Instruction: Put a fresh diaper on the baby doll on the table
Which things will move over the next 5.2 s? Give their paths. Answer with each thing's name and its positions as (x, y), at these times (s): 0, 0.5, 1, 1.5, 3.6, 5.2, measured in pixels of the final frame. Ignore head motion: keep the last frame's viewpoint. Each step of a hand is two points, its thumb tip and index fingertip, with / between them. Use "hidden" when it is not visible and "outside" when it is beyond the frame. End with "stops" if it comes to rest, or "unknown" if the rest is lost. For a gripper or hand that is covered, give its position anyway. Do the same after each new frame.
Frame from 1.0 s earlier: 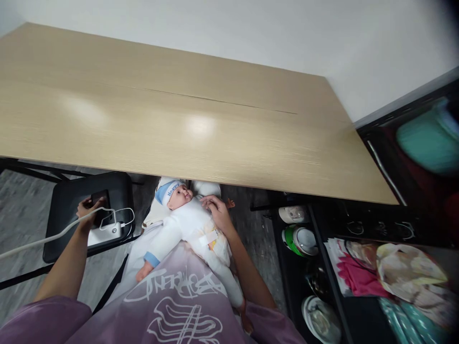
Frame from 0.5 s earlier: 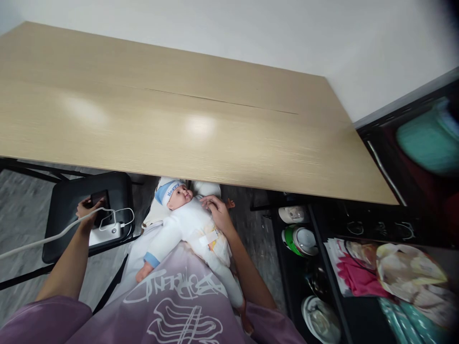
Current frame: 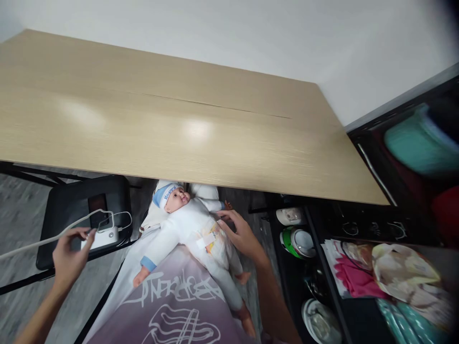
baby doll in white outfit: (195, 227) (195, 227) (195, 227) (202, 236) (195, 229) (185, 239)
white diaper with orange print: (213, 243) (215, 245) (215, 250) (238, 269) (236, 277) (212, 224)
left hand: (96, 230)/(87, 234) (203, 241)/(213, 231) (209, 243)/(210, 240) (203, 259)/(202, 260) (233, 250)/(229, 242) (227, 290)/(226, 260)
right hand: (220, 221)/(217, 215) (218, 219)/(213, 215) (209, 223)/(202, 219) (238, 247)/(232, 262) (222, 255)/(216, 257) (211, 208)/(221, 199)

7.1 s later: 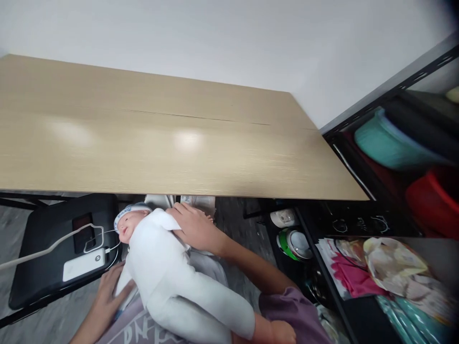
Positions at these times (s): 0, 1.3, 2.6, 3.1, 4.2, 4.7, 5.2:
baby doll in white outfit: (168, 271) (182, 176) (186, 116) (186, 111) (185, 103) stops
white diaper with orange print: (204, 253) (204, 253) hidden hidden (202, 247) (189, 220) (188, 223)
left hand: (130, 278)/(129, 264) (153, 160)/(147, 153) (160, 110)/(155, 100) (157, 112)/(149, 96) (201, 232)/(187, 232) (185, 223)/(174, 215) (185, 218)/(172, 215)
right hand: (173, 225)/(167, 220) (217, 168)/(220, 158) (214, 116)/(217, 106) (216, 121)/(221, 103) (211, 234)/(211, 233) (200, 221)/(203, 219) (184, 202)/(188, 181)

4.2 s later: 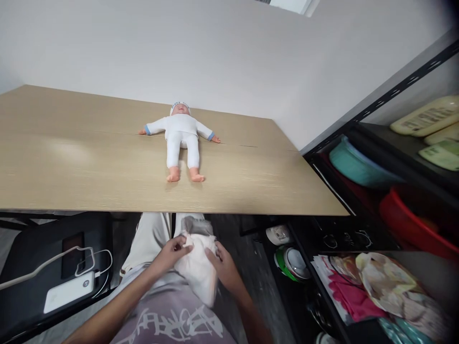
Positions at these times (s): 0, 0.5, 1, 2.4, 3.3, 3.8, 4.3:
baby doll in white outfit: (181, 133) (181, 133) (181, 133) (182, 132) (183, 118) (184, 116) (180, 116)
white diaper with orange print: (196, 265) (184, 235) (184, 244) (180, 210) hidden hidden (180, 161)
left hand: (196, 249)/(183, 251) (180, 239)/(170, 232) (180, 235)/(168, 232) (190, 170)/(197, 170) (195, 130)/(198, 121) (194, 130)/(195, 122) (194, 134)/(198, 124)
right hand: (206, 251)/(206, 251) (195, 237)/(198, 236) (180, 219)/(184, 199) (171, 210)/(171, 189) unknown

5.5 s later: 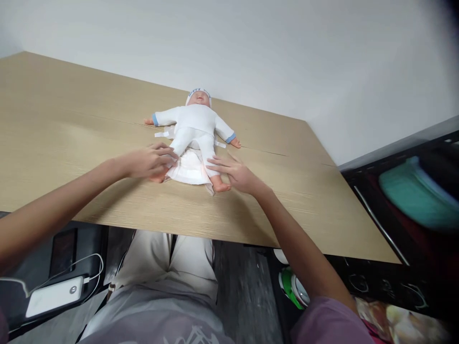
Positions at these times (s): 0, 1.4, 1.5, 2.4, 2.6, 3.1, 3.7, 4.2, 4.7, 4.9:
baby doll in white outfit: (195, 129) (190, 144) stops
white diaper with orange print: (191, 164) (193, 151) (194, 151) (194, 157) (193, 156) (191, 153) (187, 151) (187, 156) stops
left hand: (168, 169)/(176, 169) (182, 126)/(175, 137) (179, 118)/(174, 125) (215, 164)/(214, 148) (213, 163)/(220, 133) (206, 164)/(217, 122) (181, 132)/(173, 139) (161, 150)/(153, 150) (183, 131)/(175, 141) (183, 125)/(181, 136)
right hand: (225, 171)/(206, 170) (213, 138)/(211, 147) (218, 142)/(218, 150) (225, 152)/(229, 163) (215, 143)/(221, 153) (205, 156)/(203, 140) (200, 137)/(197, 129) (173, 143)/(173, 135) (175, 142)/(174, 121) (179, 135)/(178, 121)

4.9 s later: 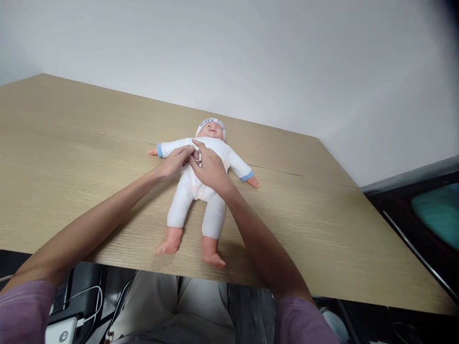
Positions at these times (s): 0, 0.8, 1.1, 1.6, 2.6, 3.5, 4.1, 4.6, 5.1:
baby doll in white outfit: (202, 170) (202, 170) (202, 170) (202, 170) (202, 170) (202, 170) (215, 174) outside outside
white diaper with orange print: (200, 179) (204, 175) (205, 178) (206, 174) (205, 177) (205, 176) (219, 184) outside outside
left hand: (198, 148)/(195, 158) (200, 180)/(196, 187) (199, 199)/(189, 194) (201, 192)/(193, 191) (202, 189)/(198, 183) (176, 159)/(167, 154) (189, 162)/(174, 155) unknown
right hand: (192, 157)/(191, 141) (204, 194)/(203, 196) (211, 206)/(212, 204) (208, 196)/(207, 196) (209, 194)/(213, 199) (239, 188)/(242, 184) (239, 164)/(238, 156) (256, 335)/(229, 313) (215, 327)/(206, 309)

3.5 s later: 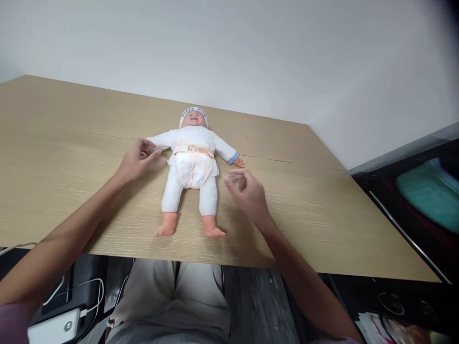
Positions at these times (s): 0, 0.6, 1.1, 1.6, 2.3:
baby doll in white outfit: (192, 156) (203, 165) outside outside outside
white diaper with orange print: (193, 167) (208, 175) outside outside outside
left hand: (163, 152)/(155, 148) (176, 154)/(162, 149) unknown
right hand: (225, 176)/(229, 173) (226, 154)/(225, 147) (241, 307)/(214, 288) (207, 306)/(199, 292) (223, 283)/(219, 289)

